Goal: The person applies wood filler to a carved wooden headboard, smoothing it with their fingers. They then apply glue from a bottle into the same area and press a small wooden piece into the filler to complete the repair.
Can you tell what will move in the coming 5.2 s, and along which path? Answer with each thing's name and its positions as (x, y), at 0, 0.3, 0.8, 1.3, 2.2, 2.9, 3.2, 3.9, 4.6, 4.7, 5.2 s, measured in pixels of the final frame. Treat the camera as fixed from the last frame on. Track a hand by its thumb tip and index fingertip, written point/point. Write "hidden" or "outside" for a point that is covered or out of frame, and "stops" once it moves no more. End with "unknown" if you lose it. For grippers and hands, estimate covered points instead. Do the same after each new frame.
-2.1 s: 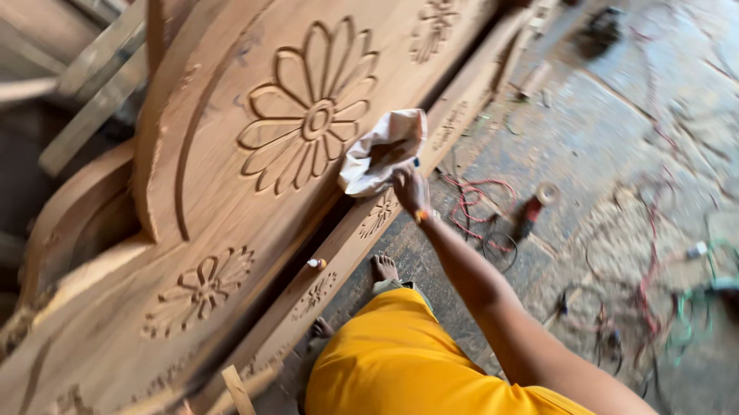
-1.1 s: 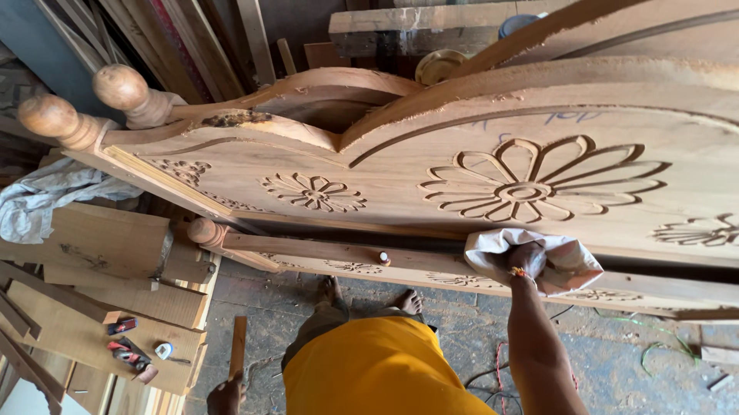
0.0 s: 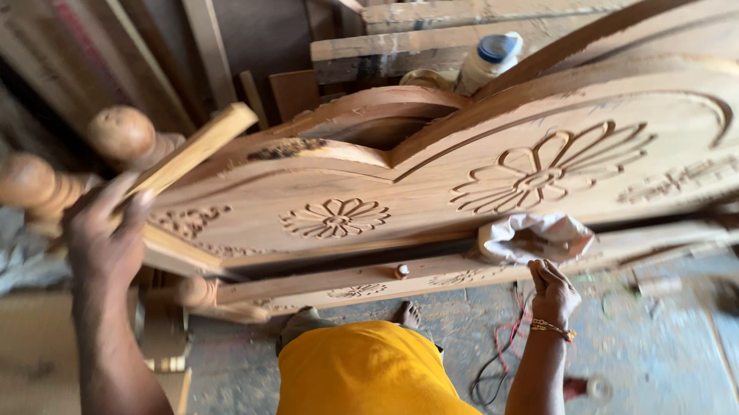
thin flat wooden strip: (185, 160) (232, 146) (272, 150) (282, 151) stops
clump of sawdust wood filler: (539, 269) (509, 320) (477, 362) (454, 308) (335, 151) (331, 151) (335, 154) (310, 154) (289, 158) stops
left hand: (146, 196)/(135, 185) (222, 145)/(225, 135) (268, 158)/(271, 140) (281, 182)/(277, 136) (287, 186)/(282, 141) (285, 186)/(279, 143) (285, 189)/(279, 146) stops
right hand: (544, 259)/(545, 255) (517, 312)/(520, 303) (487, 359)/(489, 351) (456, 306)/(457, 297) (360, 140)/(360, 131) (354, 139)/(350, 133) (363, 139)/(351, 136) (325, 143)/(311, 147) (299, 144)/(288, 152) (293, 145)/(283, 152) (300, 136)/(292, 154)

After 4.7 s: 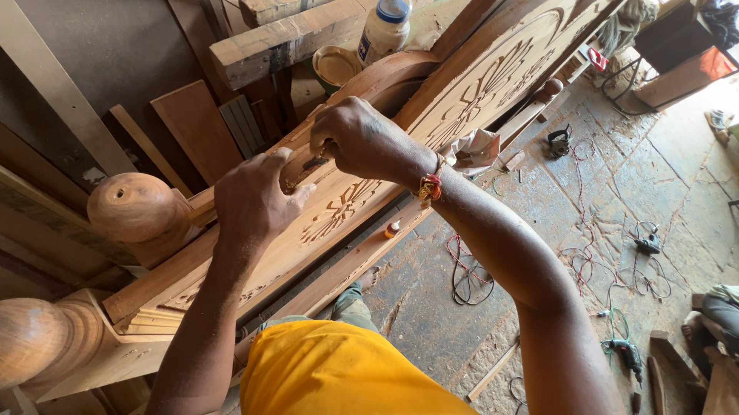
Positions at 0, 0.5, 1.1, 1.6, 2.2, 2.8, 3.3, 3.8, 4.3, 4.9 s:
thin flat wooden strip: (284, 156) (283, 155) (286, 155) (287, 157) (283, 165) (282, 170) stops
left hand: (312, 189)/(286, 154) (313, 191)/(288, 158) (310, 192)/(285, 154) (309, 193)/(283, 157) (304, 195)/(281, 158) (304, 198)/(280, 161) (302, 200)/(277, 163) stops
right hand: (325, 140)/(318, 151) (323, 130)/(320, 151) (352, 120)/(344, 132) (361, 123)/(350, 129) (373, 131)/(354, 105) (373, 156)/(349, 130) (374, 155)/(356, 132) (373, 160)/(353, 133) (378, 165)/(341, 130) (381, 157)/(350, 130)

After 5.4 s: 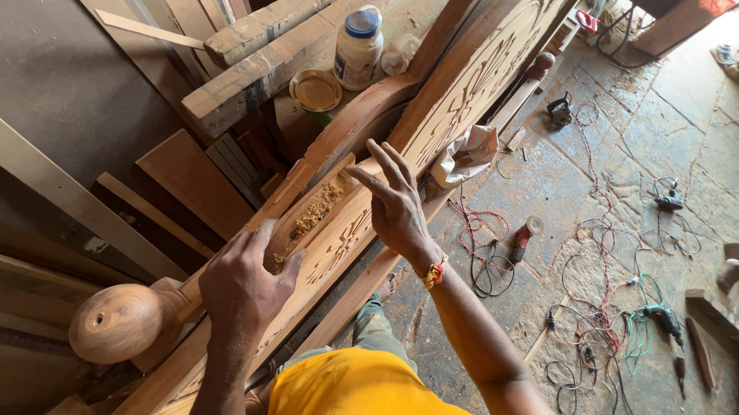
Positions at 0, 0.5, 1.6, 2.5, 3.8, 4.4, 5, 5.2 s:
right hand: (381, 189)/(350, 169) (369, 215)/(343, 188) (361, 227)/(334, 194) (351, 238)/(315, 212) (345, 232)/(299, 215) (337, 235)/(295, 227) (343, 232)/(297, 224) (344, 245)/(293, 235)

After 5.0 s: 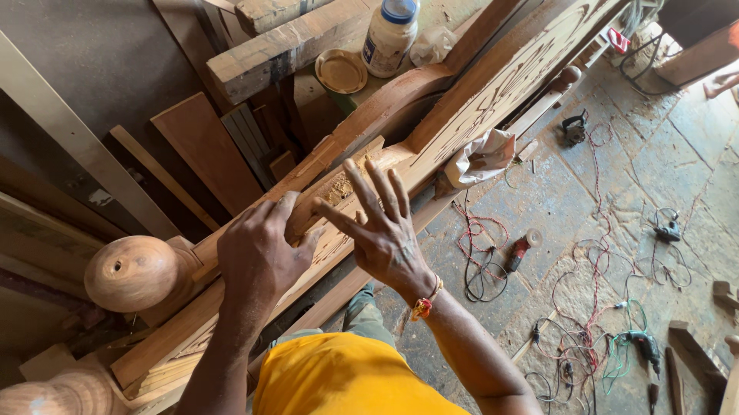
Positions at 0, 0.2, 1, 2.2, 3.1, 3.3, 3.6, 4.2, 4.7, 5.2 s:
right hand: (358, 216)/(315, 202) (355, 230)/(308, 213) (366, 208)/(321, 188) (391, 197)/(362, 163) (383, 201)/(347, 168) (384, 203)/(351, 166) (385, 199)/(354, 165) (390, 193)/(357, 162) (389, 194)/(369, 160) (386, 190)/(363, 165)

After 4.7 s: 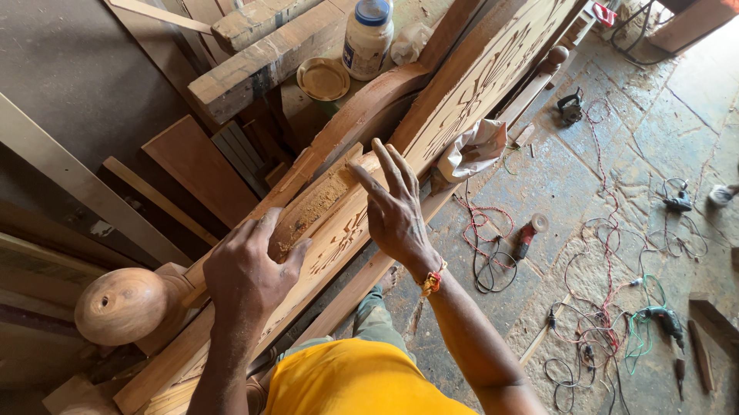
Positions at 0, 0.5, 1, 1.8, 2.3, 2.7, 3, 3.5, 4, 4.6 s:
right hand: (378, 197)/(354, 166) (375, 194)/(347, 172) (377, 189)/(351, 162) (380, 189)/(352, 163) (381, 190)/(357, 160) (373, 191)/(345, 164) (375, 191)/(340, 163) (376, 186)/(346, 163) (375, 200)/(346, 172) (367, 213)/(344, 186)

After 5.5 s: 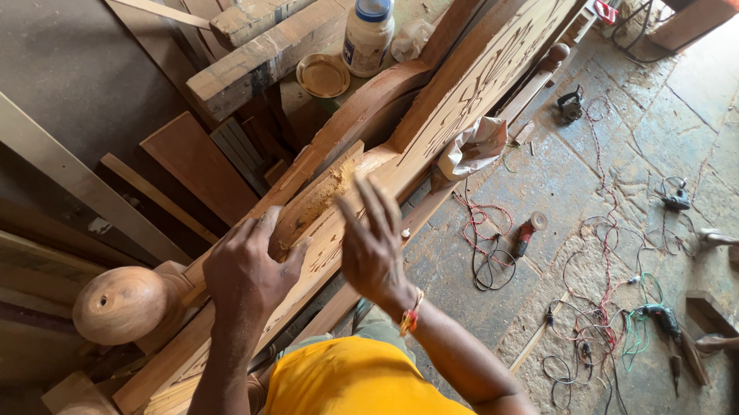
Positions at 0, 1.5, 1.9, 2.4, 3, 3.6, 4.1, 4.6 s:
right hand: (354, 221)/(336, 192) (371, 202)/(338, 166) (373, 200)/(339, 168) (374, 197)/(345, 170) (377, 199)/(345, 168) (383, 194)/(353, 161) (382, 198)/(359, 164) (369, 212)/(345, 183)

